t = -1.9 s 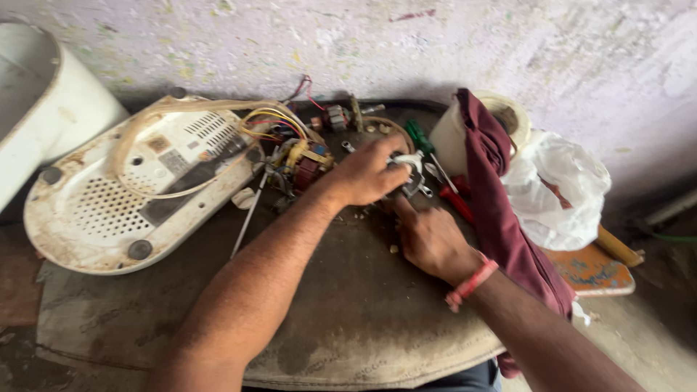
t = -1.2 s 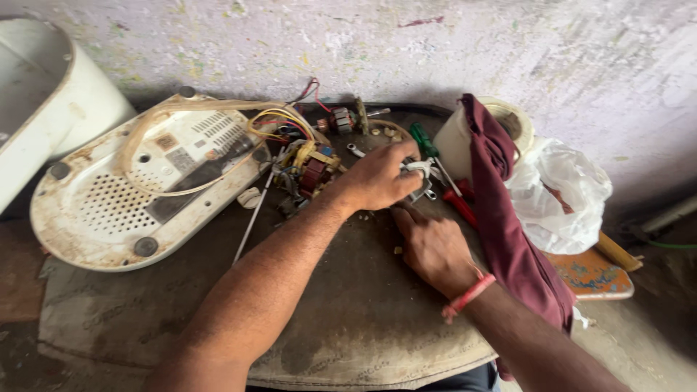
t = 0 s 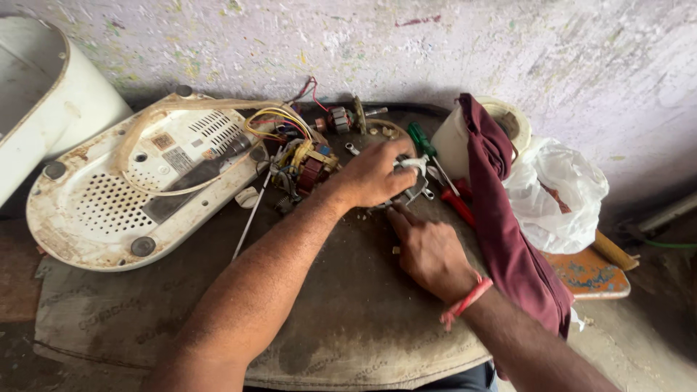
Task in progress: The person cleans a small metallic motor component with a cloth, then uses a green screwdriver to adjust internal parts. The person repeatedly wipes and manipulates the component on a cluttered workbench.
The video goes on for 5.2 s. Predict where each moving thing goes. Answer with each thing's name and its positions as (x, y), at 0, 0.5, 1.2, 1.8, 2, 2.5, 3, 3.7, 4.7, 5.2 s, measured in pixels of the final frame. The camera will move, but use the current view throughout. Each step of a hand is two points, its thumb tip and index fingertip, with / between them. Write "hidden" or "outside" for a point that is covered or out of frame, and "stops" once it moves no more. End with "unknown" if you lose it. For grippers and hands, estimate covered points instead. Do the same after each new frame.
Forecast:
round silver metal motor end bracket: (412, 180) (410, 173) (405, 188) (411, 167) (414, 167) (411, 163) (409, 166) (405, 175) stops
small dark piece of sandpaper: (392, 208) (411, 200) (443, 185) (432, 192) (414, 183) hidden hidden hidden (389, 196) (389, 193)
left hand: (408, 174)/(407, 162) (416, 171)/(412, 148) (424, 181)/(402, 170) (426, 174)/(388, 173) (421, 152)/(397, 137) (417, 144)/(411, 149) (408, 144)/(404, 151) (414, 169)/(407, 163) (408, 167)/(404, 157) (411, 162)/(403, 146)
right hand: (393, 237)/(386, 194) (404, 231)/(402, 215) (461, 208)/(452, 185) (438, 209)/(433, 193) (428, 216)/(411, 191) (411, 211)/(402, 183) (402, 200)/(387, 185) (400, 218)/(388, 197) (396, 233)/(384, 192) (402, 229)/(391, 198)

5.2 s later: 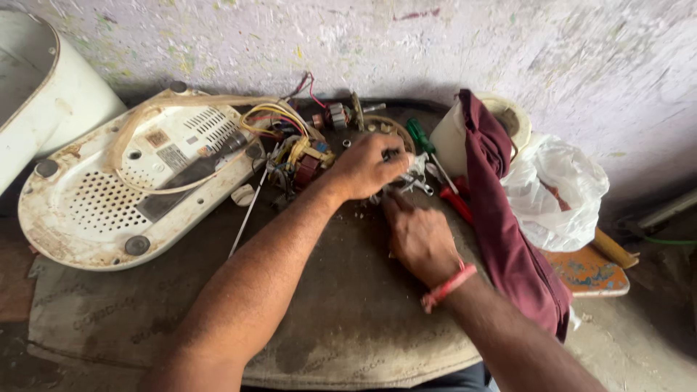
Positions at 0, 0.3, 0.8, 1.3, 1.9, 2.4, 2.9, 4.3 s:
right hand: (402, 230)/(391, 199) (400, 233)/(386, 194) (401, 235)/(397, 211) (395, 230)/(381, 188) (401, 227)/(379, 188) (399, 231)/(391, 199) (395, 240)/(384, 189) (403, 237)/(403, 221)

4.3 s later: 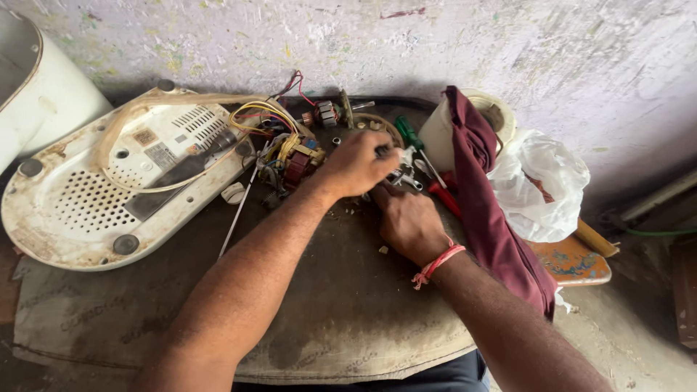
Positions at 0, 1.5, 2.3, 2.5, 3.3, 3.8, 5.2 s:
round silver metal motor end bracket: (395, 170) (405, 171) (420, 179) (404, 143) (398, 141) (392, 134) (394, 157)
maroon cloth: (488, 212) (621, 216) (534, 232) (504, 240) (474, 238) (410, 265) (510, 259)
left hand: (402, 157)/(392, 143) (410, 149)/(401, 148) (428, 155)/(418, 167) (387, 110)/(393, 131) (381, 106)/(389, 126) (376, 98)/(385, 114) (398, 127)/(395, 144)
right hand: (396, 232)/(396, 217) outside (593, 190)/(591, 209) (538, 211)/(541, 223) (501, 212)/(499, 213) (400, 311)/(372, 289) (534, 204)/(540, 201)

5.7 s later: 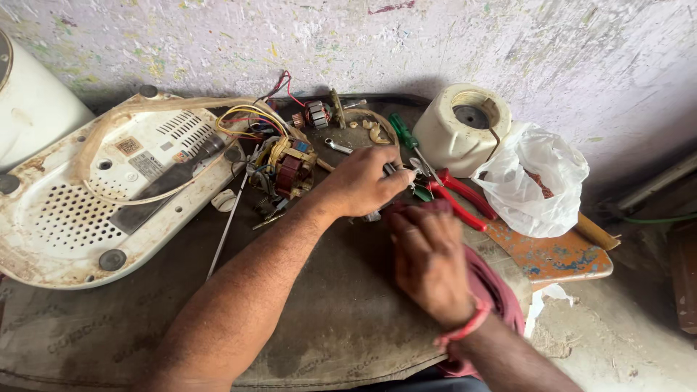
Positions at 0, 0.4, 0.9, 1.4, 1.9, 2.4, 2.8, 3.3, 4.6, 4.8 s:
maroon cloth: (485, 292) (475, 277) (476, 282) (482, 292) (496, 276) (468, 289) (472, 284) (475, 278) (441, 297) (442, 298)
left hand: (413, 174)/(399, 151) (401, 173)/(392, 171) (402, 170)/(393, 155) (405, 172)/(393, 155) (407, 176)/(406, 164) (420, 184)/(434, 162) (414, 179)/(423, 164) (416, 175)/(420, 165) (396, 163)/(414, 147) (395, 167)/(416, 156)
right hand: (402, 235)/(399, 212) (387, 235)/(374, 201) (385, 236)/(368, 209) (392, 240)/(372, 218) (526, 199)/(524, 188) (436, 194)/(426, 189) (473, 220)/(468, 211) (519, 302)/(503, 290) (374, 244)/(381, 220) (373, 236)/(373, 215)

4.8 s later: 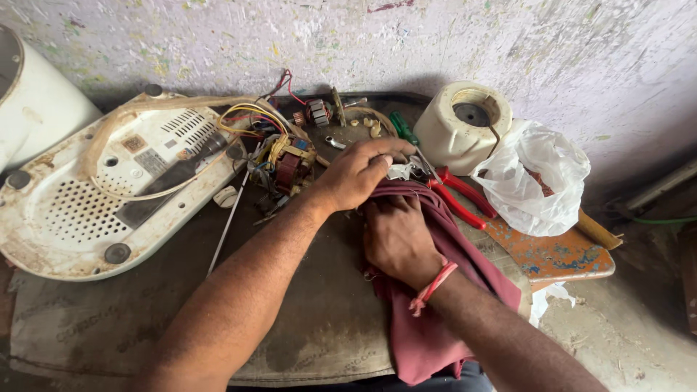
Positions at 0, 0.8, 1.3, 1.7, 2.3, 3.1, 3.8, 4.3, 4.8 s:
round silver metal motor end bracket: (394, 173) (397, 173) (381, 163) (385, 159) (384, 159) (384, 156) (374, 148) stops
maroon cloth: (436, 292) (440, 294) (427, 292) (423, 276) (420, 278) (426, 281) (427, 284) (427, 289) (427, 291)
left hand: (387, 162)/(408, 152) (386, 166)/(388, 160) (363, 161)/(367, 157) (371, 158)/(371, 157) (369, 158)/(371, 157) (364, 153)/(368, 156) (358, 148)/(365, 150) stops
right hand: (367, 231)/(367, 210) (375, 218)/(369, 206) (376, 222)/(370, 206) (370, 197)/(362, 191) (370, 193)/(362, 187) (369, 213)/(359, 200) (376, 200)/(369, 161) (373, 213)/(356, 176) (374, 214)/(366, 162)

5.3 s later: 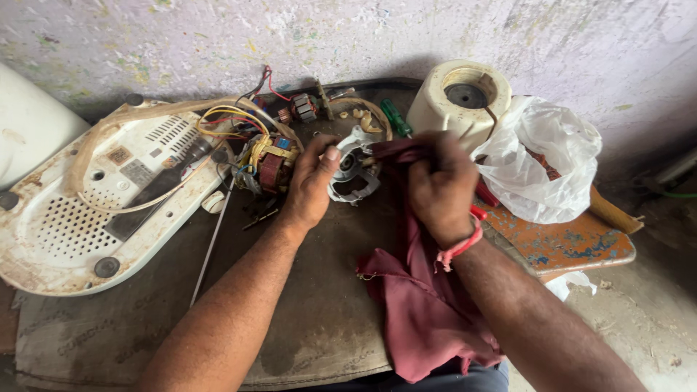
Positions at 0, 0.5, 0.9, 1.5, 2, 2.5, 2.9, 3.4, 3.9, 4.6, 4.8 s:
round silver metal motor end bracket: (353, 166) (355, 159) (357, 152) (358, 154) (361, 158) (368, 176) (366, 179) (366, 175) (367, 176) (360, 178) (364, 173)
maroon cloth: (425, 278) (422, 293) (426, 301) (423, 300) (423, 298) (422, 286) (420, 293) (421, 294) (420, 289) (415, 292) (415, 282)
left hand: (335, 150)/(345, 150) (337, 154)/(347, 139) (332, 153)/(350, 135) (339, 156)/(353, 139) (343, 158)/(353, 143) (362, 168)/(362, 146) (369, 174)/(367, 148) (368, 169)/(364, 146) (370, 170)/(367, 148) (358, 186)/(362, 151) (357, 186)/(358, 154)
right hand: (421, 165)/(410, 142) (351, 174)/(359, 167) (357, 206)/(341, 180) (353, 189)/(354, 167) (352, 191)/(357, 178) (431, 156)/(431, 145) (399, 186)/(384, 161) (385, 184)/(378, 167) (393, 177)/(383, 164) (388, 181)/(379, 167) (419, 164)/(417, 162)

